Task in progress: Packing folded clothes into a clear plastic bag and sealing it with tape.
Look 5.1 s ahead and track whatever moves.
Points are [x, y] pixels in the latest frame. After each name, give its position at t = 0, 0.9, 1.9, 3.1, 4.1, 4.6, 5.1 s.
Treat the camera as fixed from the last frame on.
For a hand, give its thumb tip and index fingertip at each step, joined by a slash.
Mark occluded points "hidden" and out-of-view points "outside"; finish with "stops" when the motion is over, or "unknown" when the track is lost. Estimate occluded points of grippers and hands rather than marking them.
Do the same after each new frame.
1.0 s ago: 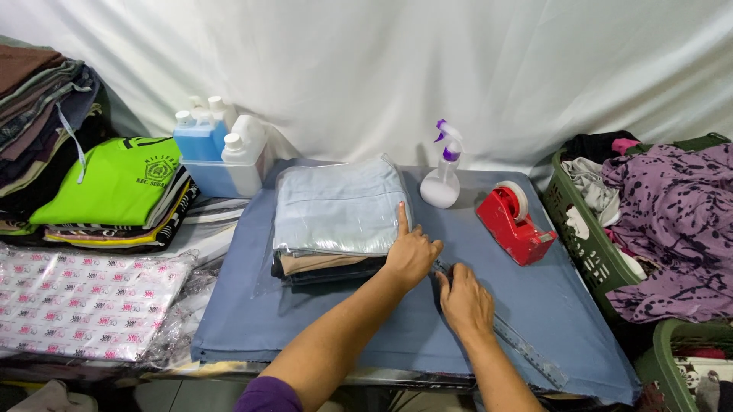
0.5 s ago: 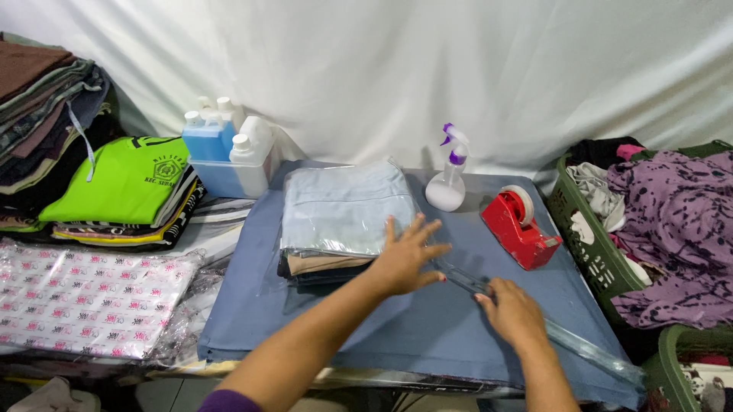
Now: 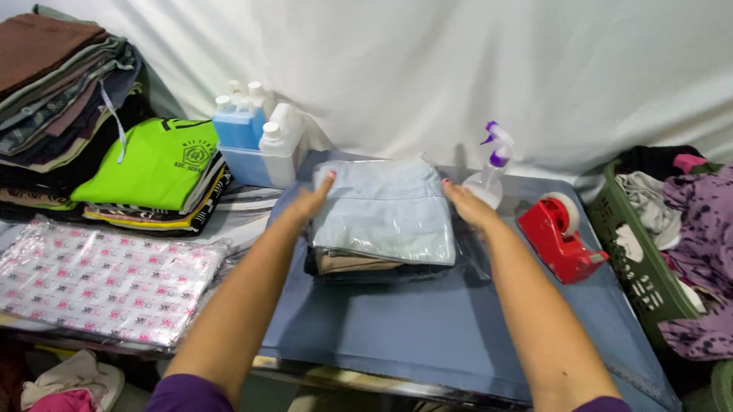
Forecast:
left hand: [330, 174]/[299, 189] [345, 193]/[341, 197] [345, 221]/[334, 211] [345, 188]/[348, 199] [338, 227]/[324, 216] [342, 231]/[331, 220] [304, 177]/[300, 192]
right hand: [444, 187]/[450, 187] [423, 201]/[444, 199] [425, 228]/[448, 213] [429, 186]/[447, 194] [431, 239]/[450, 231] [422, 246]/[449, 229] [465, 205]/[473, 206]

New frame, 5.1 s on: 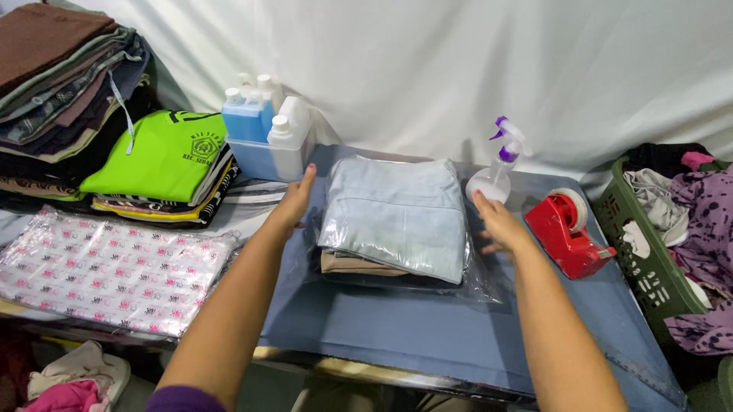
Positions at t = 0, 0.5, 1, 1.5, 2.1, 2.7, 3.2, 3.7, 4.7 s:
left hand: [312, 165]/[307, 182] [356, 186]/[351, 188] [355, 186]/[351, 187] [346, 182]/[329, 181] [348, 211]/[337, 204] [324, 164]/[328, 186] [356, 184]/[358, 192] [356, 186]/[356, 181] [355, 210]/[335, 205]
right hand: [473, 194]/[480, 197] [438, 185]/[430, 197] [442, 190]/[456, 199] [453, 196]/[461, 205] [429, 236]/[456, 222] [463, 179]/[457, 192] [438, 185]/[431, 196] [441, 187]/[442, 197] [433, 230]/[456, 218]

